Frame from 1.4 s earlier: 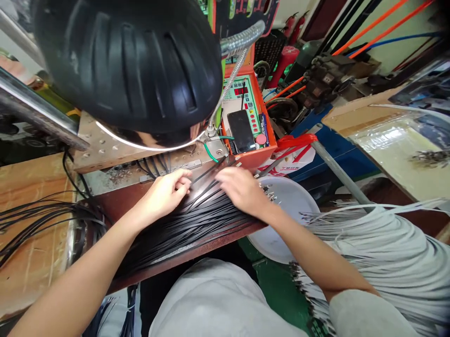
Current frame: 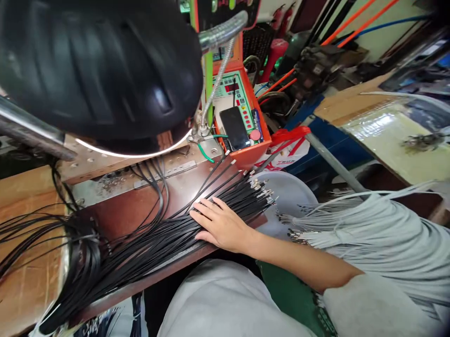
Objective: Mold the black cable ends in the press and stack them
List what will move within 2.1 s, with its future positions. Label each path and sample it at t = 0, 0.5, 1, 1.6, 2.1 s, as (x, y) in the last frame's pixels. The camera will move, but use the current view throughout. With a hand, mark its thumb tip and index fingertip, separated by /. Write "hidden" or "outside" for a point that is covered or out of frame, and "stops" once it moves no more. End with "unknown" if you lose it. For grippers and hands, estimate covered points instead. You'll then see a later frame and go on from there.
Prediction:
small bunch of black cables with metal plugs: (210, 187) (209, 188) (214, 180) (193, 192) (205, 191)
right hand: (195, 238)/(191, 215) (206, 230)/(202, 212) (210, 228)/(204, 212) (185, 191)/(190, 197) (205, 194)/(206, 198)

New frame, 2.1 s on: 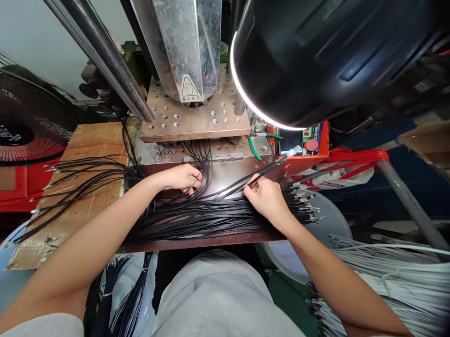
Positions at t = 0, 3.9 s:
small bunch of black cables with metal plugs: (245, 184) (236, 163)
looped bunch of black cables: (202, 173) (220, 177)
left hand: (202, 187)/(199, 189) (194, 163)/(192, 167)
right hand: (246, 187)/(247, 191) (232, 152)/(226, 144)

